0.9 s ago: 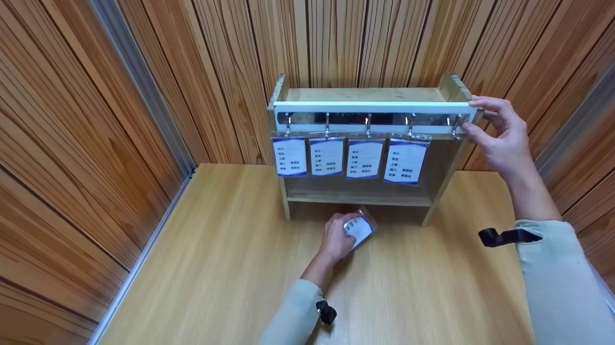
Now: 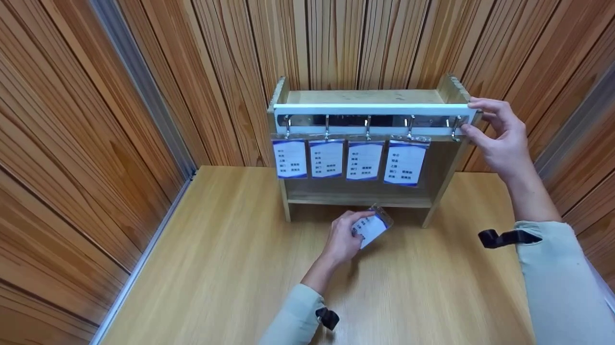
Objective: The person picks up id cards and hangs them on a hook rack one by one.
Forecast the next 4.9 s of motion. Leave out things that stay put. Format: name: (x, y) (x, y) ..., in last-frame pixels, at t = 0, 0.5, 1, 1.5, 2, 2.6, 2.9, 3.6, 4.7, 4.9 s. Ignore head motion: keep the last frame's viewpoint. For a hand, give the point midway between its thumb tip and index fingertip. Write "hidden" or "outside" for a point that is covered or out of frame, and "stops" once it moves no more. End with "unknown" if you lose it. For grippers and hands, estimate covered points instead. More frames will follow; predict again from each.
blue and white ID card in clear holder: (370, 227) (381, 228) (397, 222) (412, 213) (423, 202) (430, 185) (434, 180) (446, 169) (447, 165) (444, 165)
left hand: (372, 225) (383, 224) (397, 218) (410, 208) (420, 195) (431, 178) (434, 171) (447, 158) stops

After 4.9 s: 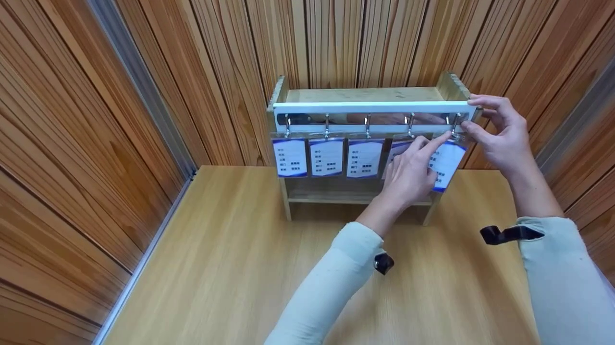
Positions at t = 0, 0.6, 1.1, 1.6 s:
left hand: (448, 152) (444, 157) (439, 170) (436, 187)

